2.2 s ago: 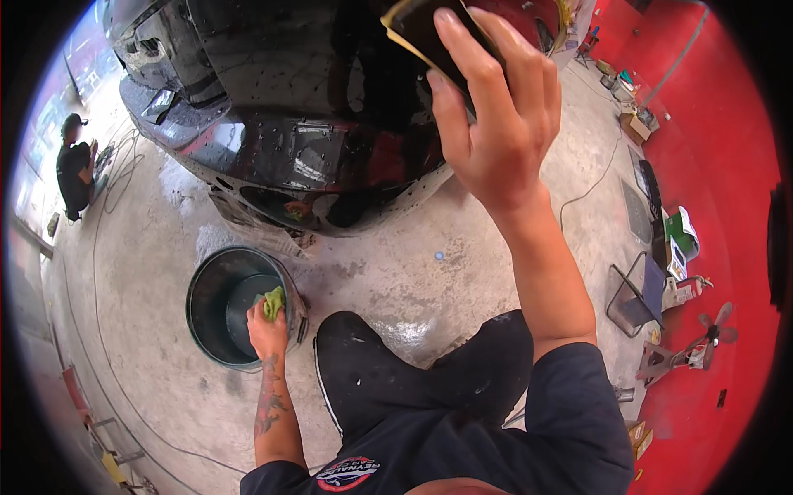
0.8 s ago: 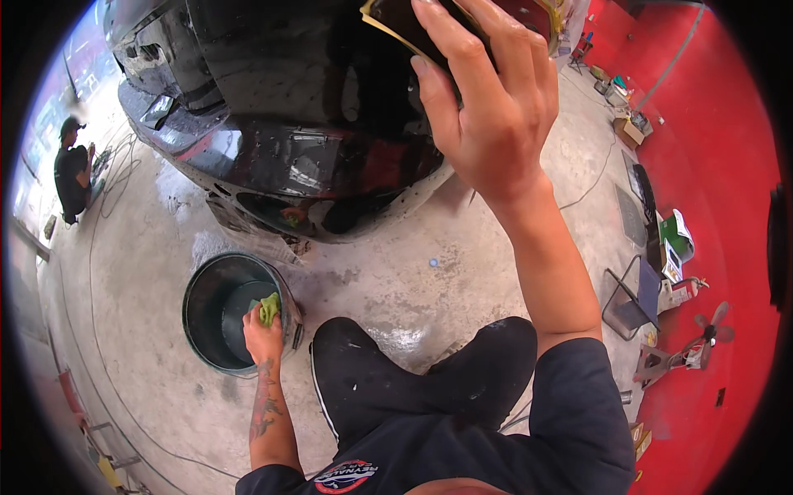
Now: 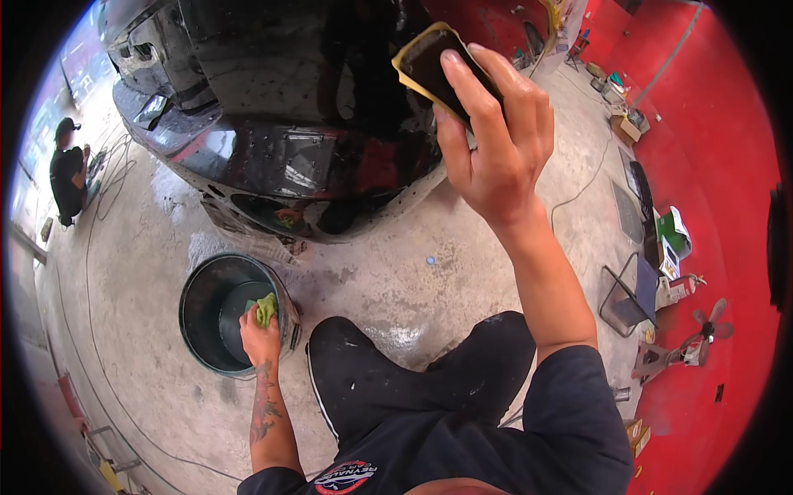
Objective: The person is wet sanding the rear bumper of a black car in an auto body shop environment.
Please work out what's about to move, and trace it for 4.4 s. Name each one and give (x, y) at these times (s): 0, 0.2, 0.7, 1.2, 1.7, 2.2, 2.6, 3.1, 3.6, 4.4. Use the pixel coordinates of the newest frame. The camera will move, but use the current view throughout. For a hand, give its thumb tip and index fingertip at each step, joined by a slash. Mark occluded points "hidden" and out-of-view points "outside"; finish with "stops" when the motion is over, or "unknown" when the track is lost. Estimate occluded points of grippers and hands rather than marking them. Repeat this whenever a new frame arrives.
black sanding block wrapped in sandpaper: (444, 74) (431, 46) (439, 50) (425, 25) (438, 52) (539, 177) (497, 251) (501, 257) (491, 258) (457, 66)
green cloth: (264, 309) (264, 310) (263, 309) (265, 310) (264, 308) (212, 252) (432, 21) (408, 143) (390, 143) (242, 328)
left hand: (272, 313)/(255, 301) (272, 314)/(256, 302) (272, 313)/(256, 300) (272, 314)/(256, 302) (271, 312)/(254, 300) (210, 240)/(176, 216) (434, 10)/outside (395, 168)/(439, 59) (357, 168)/(417, 27) (244, 327)/(225, 315)
right hand: (450, 94)/(441, 53) (450, 79)/(439, 32) (444, 76)/(431, 29) (437, 45)/outside (442, 68)/(436, 24) (524, 184)/(543, 156) (493, 243)/(502, 223) (504, 245)/(510, 229) (495, 244)/(499, 227) (442, 82)/(452, 36)

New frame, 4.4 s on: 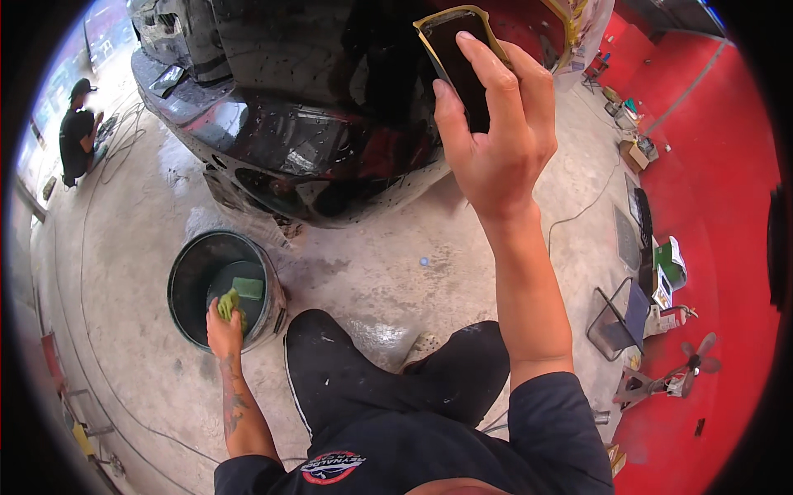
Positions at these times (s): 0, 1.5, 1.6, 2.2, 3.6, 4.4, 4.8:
black sanding block wrapped in sandpaper: (465, 64) (464, 76) (457, 79) (448, 58) (447, 53) (449, 55) (444, 46)
right hand: (449, 79)/(462, 34) (450, 80)/(467, 36) (445, 93)/(456, 50) (449, 83)/(446, 37) (444, 76)/(438, 32) (456, 76)/(442, 39) (455, 74)/(447, 32)

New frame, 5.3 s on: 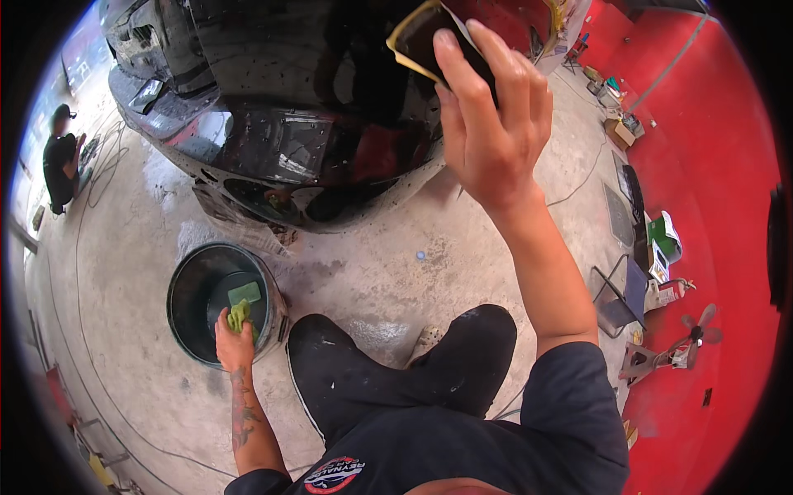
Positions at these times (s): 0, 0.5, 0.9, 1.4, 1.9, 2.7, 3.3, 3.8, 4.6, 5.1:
black sanding block wrapped in sandpaper: (439, 47) (505, 50) (478, 35) (545, 63) (472, 121) (474, 278) (472, 269) (478, 240) (450, 46) (454, 31)
green cloth: (239, 316) (239, 315) (239, 316) (238, 316) (237, 319) (222, 299) (379, 103) (357, 108) (232, 319) (236, 314)
left hand: (244, 320)/(224, 305) (243, 319)/(224, 303) (244, 319)/(224, 304) (243, 319)/(223, 304) (241, 323)/(222, 307) (213, 286)/(191, 272) (436, 105)/(458, 73) (341, 128)/(387, 90) (235, 318)/(223, 309) (240, 315)/(226, 304)
right hand: (449, 78)/(437, 37) (487, 63)/(503, 26) (468, 54)/(472, 10) (523, 66)/(565, 26) (510, 138)/outside (471, 273)/(459, 236) (481, 252)/(472, 242) (492, 216)/(484, 206) (444, 65)/(447, 27) (452, 55)/(458, 9)

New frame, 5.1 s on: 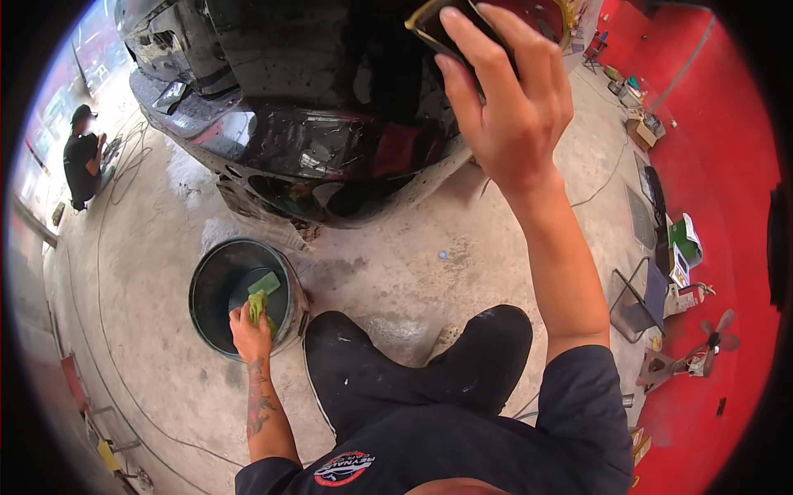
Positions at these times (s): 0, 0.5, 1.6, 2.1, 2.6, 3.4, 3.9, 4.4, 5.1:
black sanding block wrapped in sandpaper: (456, 32) (456, 22) (461, 30) (491, 64) (462, 30) (464, 31) (467, 33) (459, 18) (465, 28)
right hand: (458, 55)/(457, 10) (451, 35)/outside (456, 26)/outside (486, 74)/(492, 39) (466, 45)/(467, 2) (459, 38)/outside (460, 33)/outside (448, 12)/outside (457, 29)/outside

